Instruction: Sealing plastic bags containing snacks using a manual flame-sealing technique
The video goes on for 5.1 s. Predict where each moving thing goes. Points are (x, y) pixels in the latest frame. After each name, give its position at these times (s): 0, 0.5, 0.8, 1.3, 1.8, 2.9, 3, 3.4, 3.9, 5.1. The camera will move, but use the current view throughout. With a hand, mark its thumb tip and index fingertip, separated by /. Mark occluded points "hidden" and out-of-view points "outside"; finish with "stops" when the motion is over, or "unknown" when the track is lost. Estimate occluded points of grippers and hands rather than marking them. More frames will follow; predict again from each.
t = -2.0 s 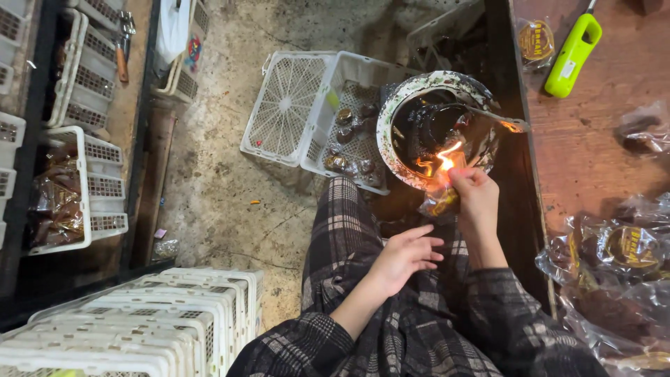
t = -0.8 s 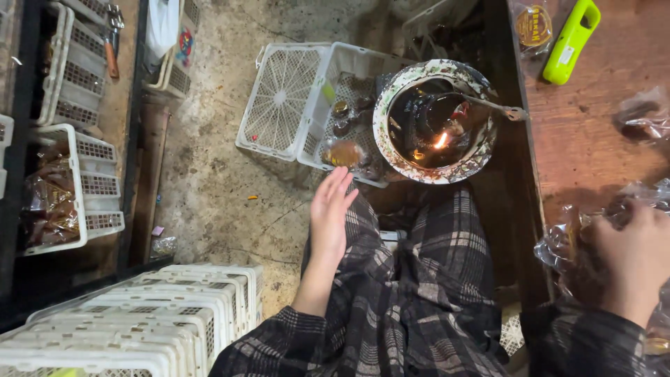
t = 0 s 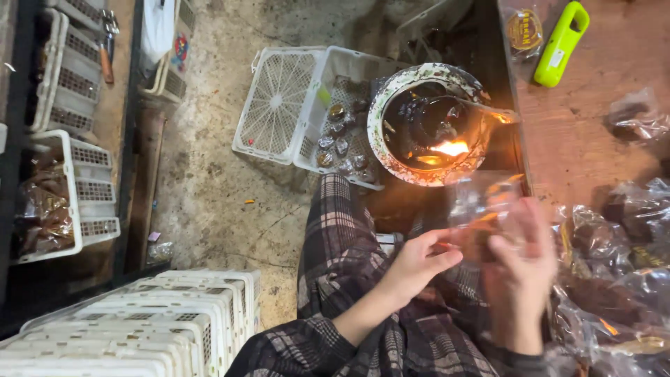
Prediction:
brown snack in clear bag with yellow label: (485, 217) (409, 223) (425, 222) (411, 248) (407, 246) (440, 210) (440, 201) (438, 192) (423, 224) hidden
left hand: (453, 253)/(456, 230) (396, 222)/(391, 221) (426, 243)/(430, 238) (416, 225)/(410, 239) (426, 234)/(417, 238) (360, 188)/(350, 183) (383, 208)/(384, 206) (414, 224)/(440, 242) (409, 205)/(420, 197) (333, 190)/(325, 173)
right hand: (498, 243)/(530, 200) (420, 237)/(436, 208) (421, 245)/(419, 207) (425, 231)/(431, 229) (408, 251)/(404, 249) (434, 189)/(437, 199) (438, 178)/(442, 189) (439, 171)/(441, 180) (420, 219)/(423, 228) (553, 242)/(581, 208)

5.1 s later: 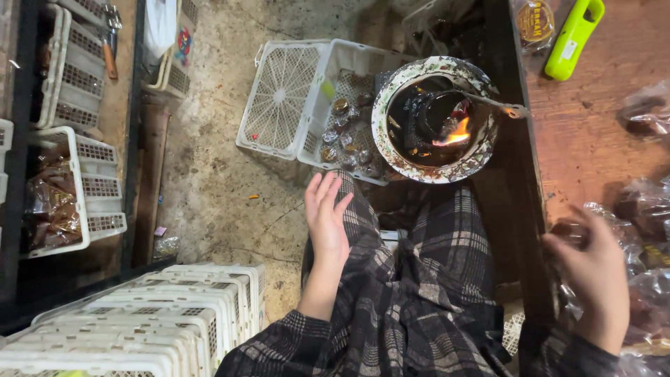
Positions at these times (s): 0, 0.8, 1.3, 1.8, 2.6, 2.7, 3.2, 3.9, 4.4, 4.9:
brown snack in clear bag with yellow label: (568, 236) (409, 232) (418, 245) (414, 243) (409, 255) (415, 252) (419, 254) (407, 245) (409, 255) (397, 265)
left hand: (332, 191)/(324, 174) (415, 228)/(400, 193) (413, 228)/(415, 222) (424, 254)/(412, 239) (391, 209)/(370, 225) (396, 217)/(381, 213) (389, 216)/(371, 211) (400, 219)/(410, 231) (415, 236)/(412, 242) (411, 238)/(402, 237)
right hand: (553, 243)/(582, 209) (415, 265)/(422, 218) (405, 266)/(415, 248) (409, 264)/(414, 251) (419, 266)/(419, 256) (423, 265)/(424, 251) (430, 267)/(429, 249) (419, 240)/(424, 225) (421, 239)/(417, 233) (405, 254)/(401, 250)

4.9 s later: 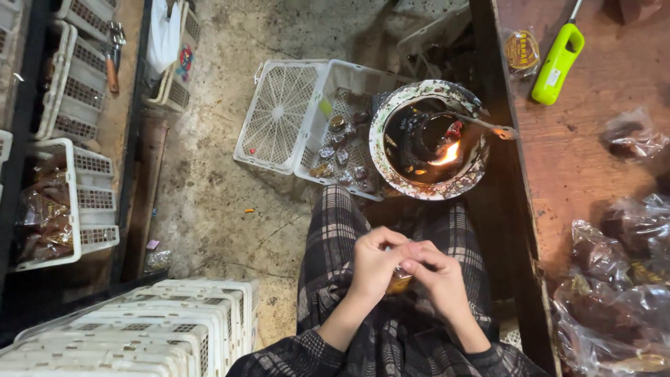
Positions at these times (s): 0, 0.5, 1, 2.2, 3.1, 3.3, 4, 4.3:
brown snack in clear bag with yellow label: (399, 276) (445, 206) (439, 201) (401, 235) hidden hidden hidden hidden
brown snack in clear bag with yellow label: (599, 252) (599, 252) (599, 252) (599, 252) (584, 252) (575, 247) (426, 253) (409, 273)
left hand: (412, 249)/(404, 248) (400, 218)/(386, 224) (418, 217)/(440, 231) (403, 247)/(391, 215) (319, 207)/(318, 190) (330, 208)/(331, 195) (422, 260)/(422, 233) (402, 251)/(403, 237)
right hand: (406, 264)/(402, 260) (455, 180)/(477, 178) (445, 176)/(469, 175) (485, 226)/(508, 202) (555, 251)/(604, 242) (557, 256)/(589, 248) (453, 300)/(458, 247) (417, 287)/(423, 258)

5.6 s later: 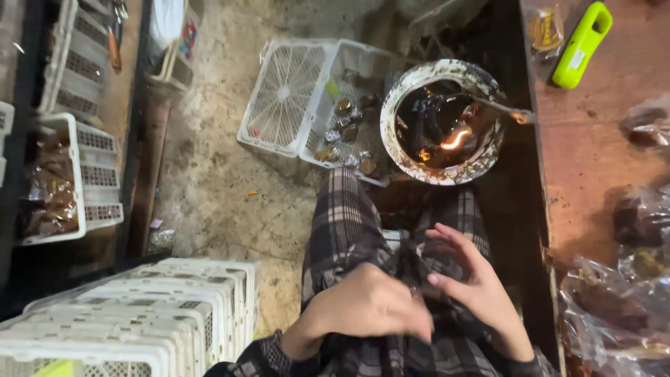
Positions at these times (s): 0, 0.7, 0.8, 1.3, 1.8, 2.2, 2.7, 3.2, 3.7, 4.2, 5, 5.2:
brown snack in clear bag with yellow label: (417, 285) (425, 278) (408, 260) (416, 255) (421, 269) (415, 278) (401, 279) (445, 195) (429, 215) (420, 220) (363, 197) (341, 152)
left hand: (415, 319)/(422, 320) (429, 252)/(443, 243) (417, 237)/(402, 199) (410, 242)/(416, 246) (430, 258)/(426, 258) (430, 256)/(422, 260) (405, 240)/(395, 243) (400, 224)/(402, 233) (404, 211)/(425, 228) (418, 239)/(410, 203) (358, 215)/(354, 180) (330, 179)/(324, 160)
right hand: (434, 283)/(437, 230) (410, 293)/(407, 266) (417, 277)/(415, 250) (440, 255)/(430, 248) (426, 257)/(423, 248) (426, 263)/(419, 248) (401, 263)/(401, 263) (449, 175)/(448, 179) (431, 197)/(435, 204) (420, 228)/(438, 232) (547, 206)/(557, 199) (608, 211)/(641, 207)

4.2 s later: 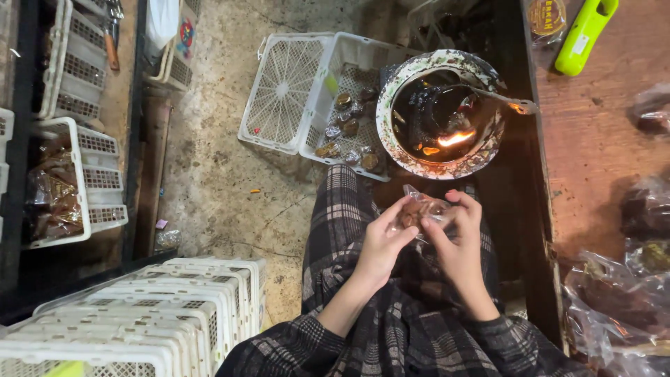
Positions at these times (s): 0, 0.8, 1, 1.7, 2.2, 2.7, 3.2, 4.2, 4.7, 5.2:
brown snack in clear bag with yellow label: (422, 214) (363, 191) (341, 145) hidden hidden hidden hidden hidden hidden hidden
brown snack in clear bag with yellow label: (646, 208) (646, 208) (646, 208) (631, 196) (611, 200) (432, 230) (418, 227) (430, 259) (431, 262) (429, 253)
left hand: (420, 233)/(412, 197) (358, 209)/(354, 173) (330, 172)/(324, 153) (332, 197)/(338, 185) (372, 216)/(380, 205) (424, 243)/(425, 225) (402, 238)/(386, 199) (422, 252)/(422, 239) (419, 240)/(419, 233) (417, 242)/(413, 238)
right hand: (422, 222)/(441, 226) (554, 199)/(564, 192) (617, 203)/(652, 199) (608, 185)/(648, 189) (595, 203)/(630, 185) (450, 240)/(449, 213) (427, 257)/(440, 216) (443, 247)/(433, 242) (457, 241)/(454, 239) (447, 241)/(459, 241)

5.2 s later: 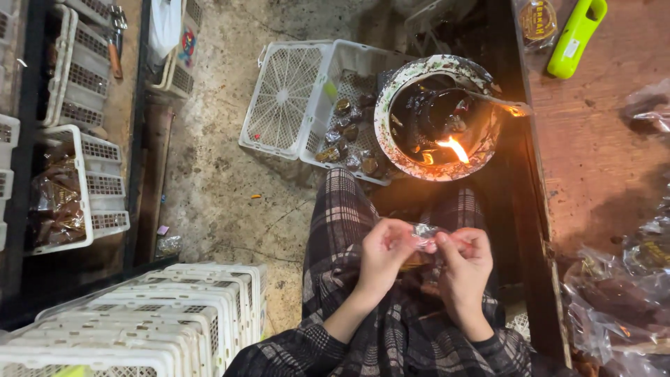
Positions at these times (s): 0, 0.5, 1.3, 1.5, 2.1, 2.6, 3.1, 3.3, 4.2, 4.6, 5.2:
brown snack in clear bag with yellow label: (422, 249) (413, 268) (436, 188) (431, 189) (407, 223) (419, 240) hidden hidden hidden hidden hidden
brown snack in clear bag with yellow label: hidden hidden hidden hidden hidden hidden hidden hidden hidden (461, 282) (428, 252)
left hand: (414, 241)/(410, 238) (429, 244)/(422, 243) (411, 230)/(412, 231) (420, 232)/(427, 234) (403, 219)/(402, 202) (418, 244)/(411, 212) (324, 186)/(322, 168) (325, 198)/(325, 184) (390, 227)/(395, 216) (462, 322)/(455, 229) (429, 259)/(425, 242)
right hand: (444, 240)/(455, 240) (419, 253)/(414, 261) (444, 163)/(460, 165) (439, 161)/(450, 164) (416, 228)/(422, 231) (430, 217)/(443, 204) (594, 241)/(622, 231) (563, 261)/(594, 249) unknown

